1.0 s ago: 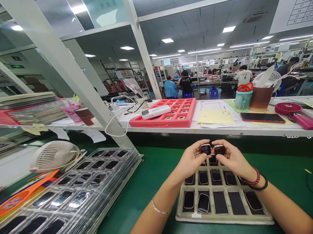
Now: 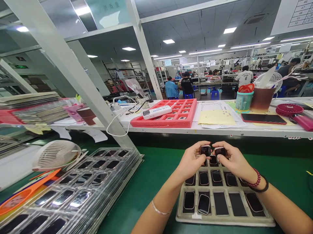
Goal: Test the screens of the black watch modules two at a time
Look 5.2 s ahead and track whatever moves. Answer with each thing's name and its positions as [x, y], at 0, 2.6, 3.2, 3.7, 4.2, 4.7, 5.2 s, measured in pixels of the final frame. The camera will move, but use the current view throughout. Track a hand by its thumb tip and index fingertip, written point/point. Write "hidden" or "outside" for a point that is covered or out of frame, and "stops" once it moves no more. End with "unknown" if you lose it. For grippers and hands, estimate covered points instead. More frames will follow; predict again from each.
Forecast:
black watch module: [205, 151] [206, 150] [206, 151] [205, 159] [202, 170] [205, 154] [203, 153]
black watch module: [220, 152] hidden [222, 152] [233, 159] [247, 169] [221, 155] [220, 156]
left hand: [205, 157]/[210, 144] [210, 153]/[209, 142] [210, 157]/[211, 145] unknown

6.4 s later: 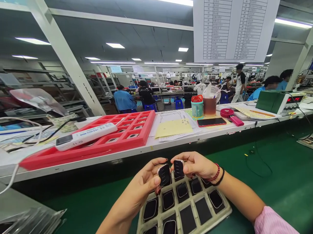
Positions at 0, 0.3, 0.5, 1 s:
black watch module: [164, 175] [165, 175] [163, 175] [163, 169]
left hand: [163, 176]/[166, 160] [163, 177]/[167, 162] [163, 177]/[166, 163] [168, 171]/[167, 159]

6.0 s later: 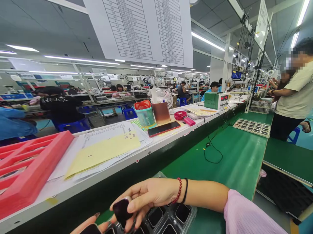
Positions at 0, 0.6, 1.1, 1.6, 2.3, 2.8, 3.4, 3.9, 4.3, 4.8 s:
black watch module: [123, 211] [125, 210] [125, 211] [126, 217] [125, 220] [124, 222] [125, 216] [123, 219] [124, 223] [125, 216]
right hand: [127, 218]/[110, 211] [122, 220]/[104, 210] [126, 225]/[108, 213] [121, 215]/[113, 220] [116, 228]/[109, 226] [117, 229]/[109, 227] [119, 229]/[110, 222] [122, 232]/[107, 226] [123, 219]/[106, 228] [121, 223]/[110, 217]

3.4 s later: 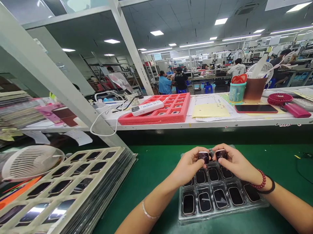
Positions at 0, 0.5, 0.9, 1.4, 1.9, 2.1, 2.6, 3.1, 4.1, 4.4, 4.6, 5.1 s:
left hand: [209, 160]/[210, 154] [204, 162]/[208, 150] [205, 154]/[208, 153] [206, 158]/[207, 147] [206, 158]/[208, 154] [207, 159]/[209, 154] [207, 159]/[209, 154] [208, 162]/[209, 152] stops

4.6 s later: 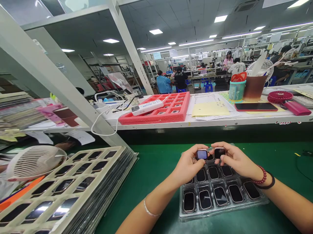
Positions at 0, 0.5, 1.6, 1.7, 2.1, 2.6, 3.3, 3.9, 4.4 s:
left hand: [207, 161]/[208, 150] [208, 160]/[209, 150] [210, 158]/[209, 153] [209, 157]/[209, 154] [207, 152]/[210, 151] [209, 156]/[210, 149] [208, 160]/[208, 149] [206, 158]/[208, 145] [206, 163]/[209, 145]
right hand: [220, 157]/[212, 147] [219, 158]/[211, 149] [218, 157]/[210, 150] [219, 156]/[211, 152] [218, 159]/[215, 159] [219, 162]/[214, 157] [221, 161]/[215, 158] [222, 162]/[211, 151] [221, 161]/[212, 156]

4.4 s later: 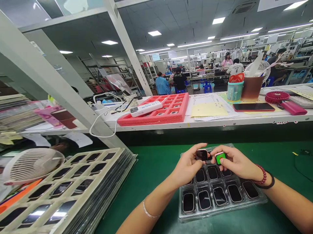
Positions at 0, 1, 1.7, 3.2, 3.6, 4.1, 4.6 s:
black watch module: [202, 155] [199, 154] [199, 147] [203, 155] stops
black watch module: [221, 158] [217, 154] [220, 145] [219, 154] stops
left hand: [204, 163]/[208, 145] [204, 161]/[205, 146] [193, 141]/[207, 150] [205, 161]/[208, 150] [205, 163]/[208, 149] [206, 157]/[209, 152] [207, 160]/[209, 149]
right hand: [219, 161]/[211, 156] [219, 163]/[210, 149] [223, 139]/[212, 152] [216, 160]/[212, 152] [216, 162]/[211, 152] [217, 158]/[210, 154] [217, 162]/[211, 154]

